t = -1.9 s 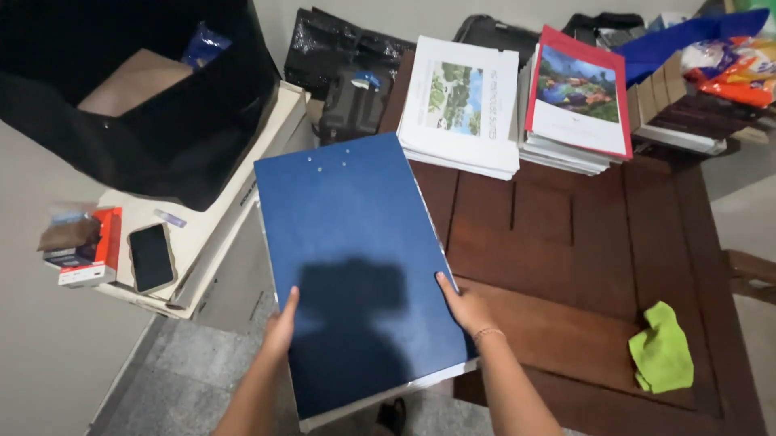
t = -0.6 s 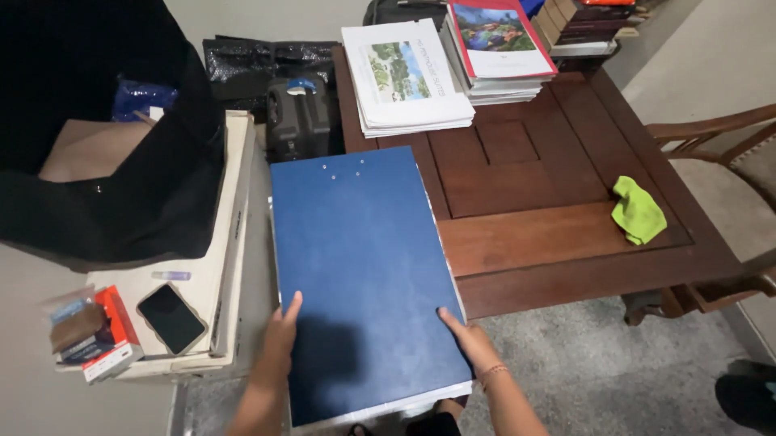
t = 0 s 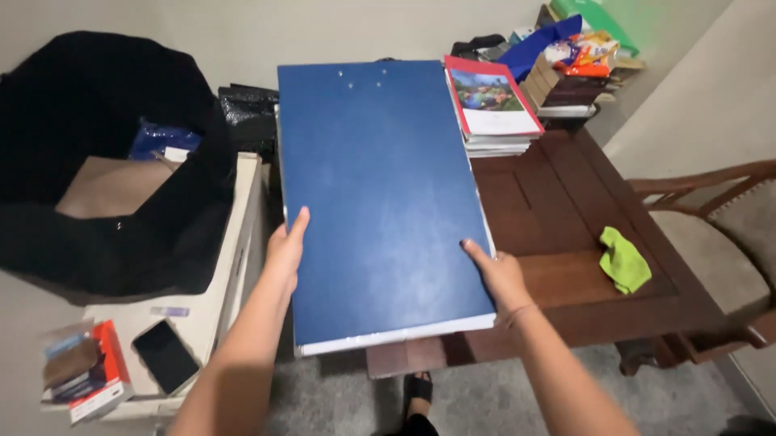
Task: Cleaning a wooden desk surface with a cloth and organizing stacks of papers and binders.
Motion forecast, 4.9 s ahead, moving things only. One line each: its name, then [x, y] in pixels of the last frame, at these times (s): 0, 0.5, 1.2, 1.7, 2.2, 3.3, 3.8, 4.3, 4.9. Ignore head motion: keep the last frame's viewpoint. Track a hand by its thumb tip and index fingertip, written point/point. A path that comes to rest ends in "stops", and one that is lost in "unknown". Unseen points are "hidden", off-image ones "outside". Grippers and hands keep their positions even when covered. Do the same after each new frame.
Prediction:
blue clipboard with stack of papers: [382, 200] [397, 121] [402, 123] [394, 124] [402, 122] stops
lime green cloth: [624, 262] [624, 262] [624, 262] [624, 262] [624, 262] [516, 245] [516, 197] [508, 279] [484, 318]
left hand: [307, 209]/[308, 218] [348, 122]/[341, 141] [361, 109]/[358, 137] [341, 140]/[330, 157] [350, 140]/[343, 153] [407, 239]/[409, 227] [403, 234]/[399, 217] [383, 257]/[377, 239] [338, 266]/[339, 264]
right hand: [457, 242]/[467, 263] [457, 129]/[468, 152] [459, 121]/[473, 144] [450, 115]/[448, 148] [458, 104]/[460, 138] [500, 236]/[505, 215] [499, 190]/[497, 172] [483, 275]/[487, 247] [455, 305]/[460, 295]

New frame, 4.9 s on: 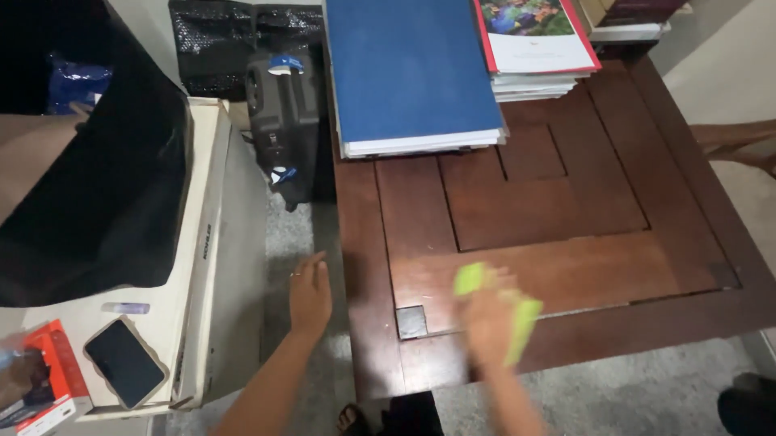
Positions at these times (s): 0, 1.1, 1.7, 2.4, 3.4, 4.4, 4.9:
lime green cloth: [497, 309] [503, 356] [482, 311] [495, 239] [372, 180] [580, 250] [665, 314]
left hand: [321, 262]/[324, 254] [469, 280]/[460, 264] [443, 246]/[447, 227] [397, 232]/[380, 211] [361, 217]/[335, 192] [403, 244]/[403, 219] [482, 250]/[483, 222]
right hand: [465, 301]/[471, 289] [535, 262]/[517, 245] [507, 271]/[510, 252] [480, 243]/[516, 231] [361, 221]/[364, 194] [540, 257]/[563, 247] [615, 304]/[640, 296]

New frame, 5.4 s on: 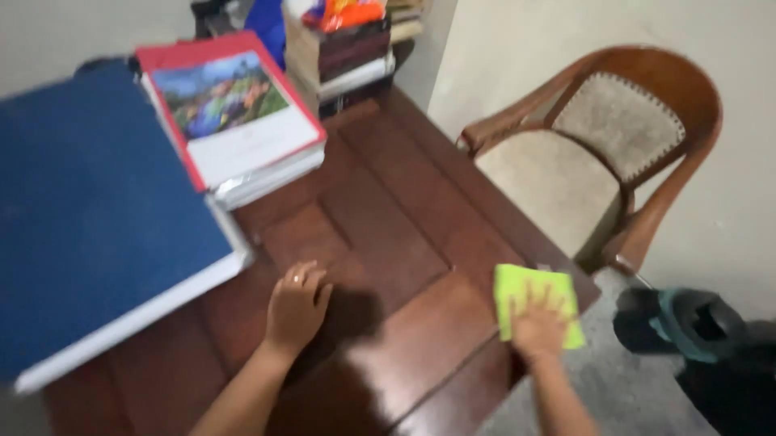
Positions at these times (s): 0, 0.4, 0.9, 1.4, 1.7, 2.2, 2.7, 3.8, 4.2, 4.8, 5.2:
lime green cloth: [537, 305] [428, 313] [387, 263] [354, 140] [380, 131] [402, 220] [345, 194] [459, 350] outside [475, 325] [452, 306]
left hand: [327, 280]/[323, 266] [346, 227]/[333, 211] [333, 229]/[316, 207] [345, 230]/[320, 204] [350, 234]/[319, 203] [351, 224]/[324, 197] [221, 373]/[211, 355] outside outside [383, 298]/[377, 282] [356, 234]/[350, 224]
right hand: [506, 297]/[524, 280] [423, 319]/[421, 302] [387, 273]/[377, 249] [339, 159]/[338, 132] [360, 138]/[363, 118] [392, 236]/[387, 203] [332, 210]/[340, 185] [421, 355]/[441, 326] outside [463, 347]/[466, 324] [449, 329]/[453, 295]

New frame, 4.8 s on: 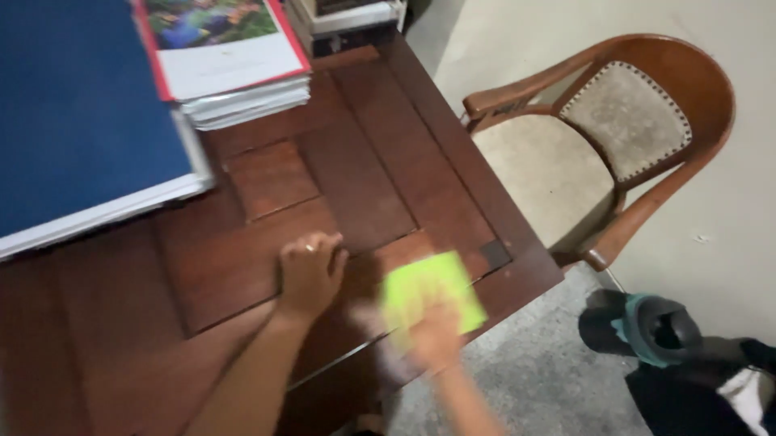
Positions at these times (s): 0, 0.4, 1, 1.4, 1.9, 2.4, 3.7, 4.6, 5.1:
lime green cloth: [432, 298] [416, 278] [393, 177] [384, 69] [445, 124] [289, 304] outside outside outside
left hand: [340, 254]/[337, 239] [326, 189]/[322, 177] [322, 157]/[303, 138] [320, 158]/[302, 134] [325, 156]/[306, 132] [226, 258]/[212, 247] outside outside outside
right hand: [416, 317]/[424, 297] [409, 300]/[418, 267] [376, 201]/[368, 173] [356, 75]/[363, 61] [419, 122]/[431, 110] [267, 329]/[268, 302] outside outside outside

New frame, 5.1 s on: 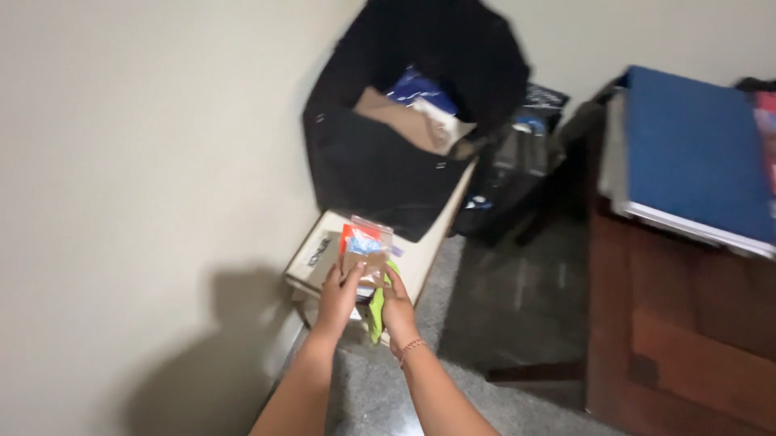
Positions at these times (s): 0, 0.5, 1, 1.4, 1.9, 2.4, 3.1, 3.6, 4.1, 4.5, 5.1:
lime green cloth: [378, 305] [632, 360] [748, 414] outside outside outside outside [716, 291] [767, 146] [740, 137] outside
stack of small boxes with brown pouch: [365, 254] [633, 307] [757, 358] outside outside outside outside [699, 245] [774, 108] [731, 110] [737, 123]
left hand: [371, 253]/[345, 255] [640, 310]/[581, 302] [772, 362]/[700, 345] outside/[766, 330] outside outside outside [706, 249]/[661, 246] outside/[742, 116] [745, 100]/[697, 118] [773, 85]/[717, 95]
right hand: [388, 283]/[388, 262] [644, 346]/[642, 320] [766, 400]/[761, 376] outside outside outside outside [730, 277]/[712, 262] outside [763, 133]/[770, 120] outside

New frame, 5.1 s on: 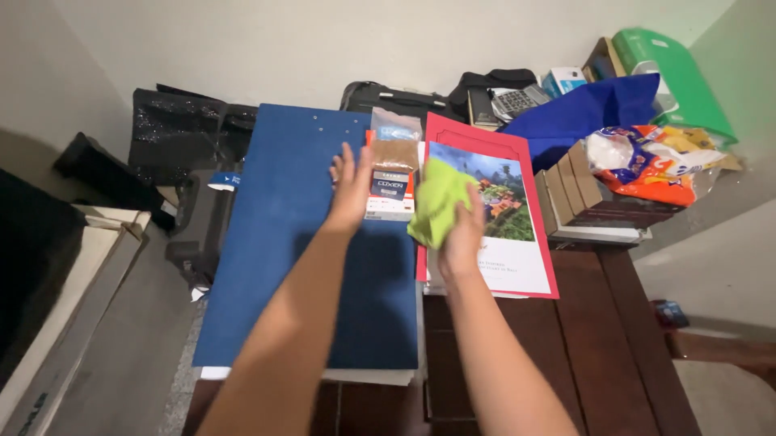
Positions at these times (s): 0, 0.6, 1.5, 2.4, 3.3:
lime green cloth: [441, 202] [552, 376] [602, 307] outside outside
left hand: [365, 146]/[346, 150] outside/[385, 417] [515, 390]/[501, 348] outside outside
right hand: [463, 206]/[474, 187] [507, 365]/[521, 344] [574, 305]/[576, 284] outside outside

